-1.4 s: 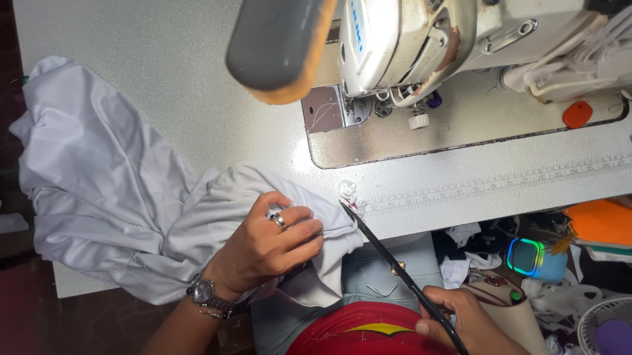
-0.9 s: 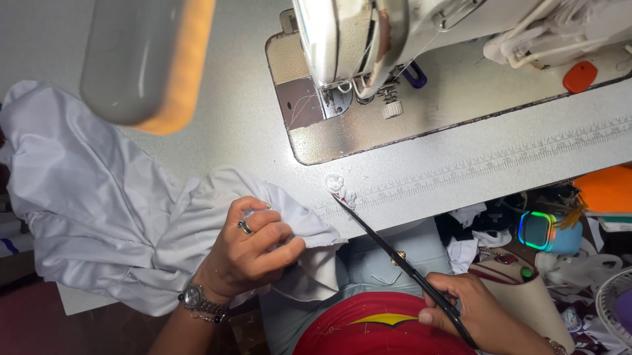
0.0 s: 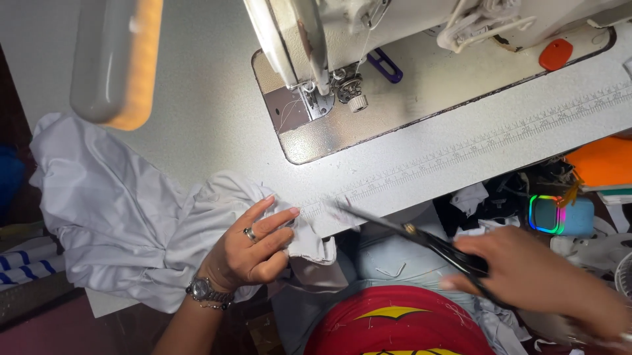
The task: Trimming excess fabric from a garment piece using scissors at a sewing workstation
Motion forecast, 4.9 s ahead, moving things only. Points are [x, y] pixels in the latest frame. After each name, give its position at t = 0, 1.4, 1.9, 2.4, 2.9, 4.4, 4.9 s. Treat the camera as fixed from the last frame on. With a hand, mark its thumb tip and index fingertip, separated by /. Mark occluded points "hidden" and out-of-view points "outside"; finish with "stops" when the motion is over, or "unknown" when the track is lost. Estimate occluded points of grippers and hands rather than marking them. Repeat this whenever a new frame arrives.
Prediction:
black tailor scissors: [420, 236] [394, 261] [342, 241] [342, 239] [341, 229] [491, 79] [491, 79]
white collared garment: [173, 222] [167, 231] [165, 241] [172, 240] [170, 240] [149, 250] [157, 244]
left hand: [283, 242]/[278, 258] [283, 192]/[285, 187] [290, 204]/[270, 179] [290, 204]/[267, 187] [291, 210]/[271, 189] [255, 207]/[261, 184] [275, 221]/[260, 204]
right hand: [441, 285]/[485, 272] [424, 283]/[450, 318] [364, 280]/[393, 295] [366, 276]/[400, 299] [364, 270]/[399, 289] [344, 216]/[349, 211] [422, 165]/[422, 162]

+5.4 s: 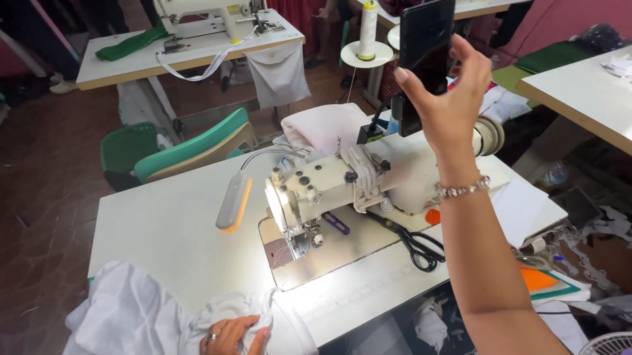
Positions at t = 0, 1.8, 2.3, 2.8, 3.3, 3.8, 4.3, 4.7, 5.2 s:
white collared garment: [173, 320] outside outside [166, 350] [172, 349] [180, 341] stops
left hand: [265, 330]/[258, 322] [264, 329]/[255, 321] [262, 330]/[256, 319] [254, 339]/[250, 333] outside [249, 258]/[255, 251] outside/[289, 337] [247, 314]/[251, 319] [265, 329]/[272, 328]

